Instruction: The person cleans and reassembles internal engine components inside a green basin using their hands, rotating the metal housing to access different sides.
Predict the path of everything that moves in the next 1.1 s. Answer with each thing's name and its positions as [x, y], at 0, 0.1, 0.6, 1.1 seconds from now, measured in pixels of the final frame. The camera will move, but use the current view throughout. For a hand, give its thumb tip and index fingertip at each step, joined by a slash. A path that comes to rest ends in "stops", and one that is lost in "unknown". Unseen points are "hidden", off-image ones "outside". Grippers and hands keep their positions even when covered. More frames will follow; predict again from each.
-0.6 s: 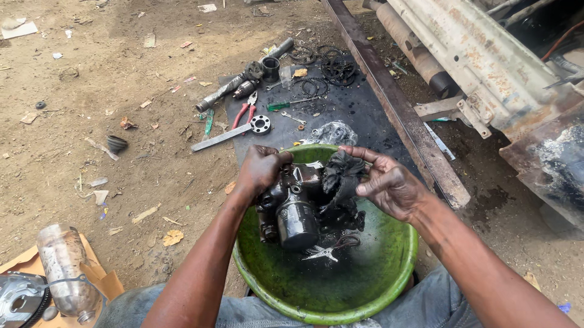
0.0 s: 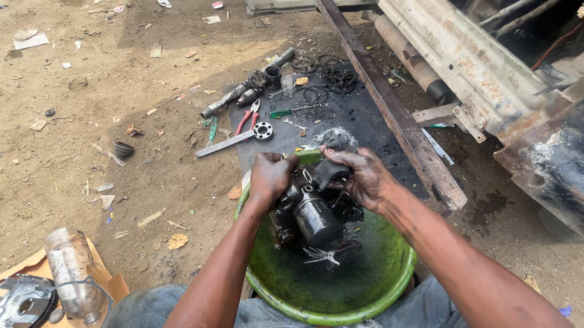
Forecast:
black metal engine housing with oil filter: [308, 210] [310, 209] [324, 214] [323, 213]
dark oily rag: [332, 172] [333, 170] [333, 150] [309, 153]
left hand: [295, 160]/[290, 172] [297, 158]/[293, 171] [315, 158]/[304, 172] [314, 161]/[305, 170]
right hand: [330, 151]/[323, 150] [335, 151]/[329, 147] [325, 120]/[330, 151] [293, 111]/[304, 132]

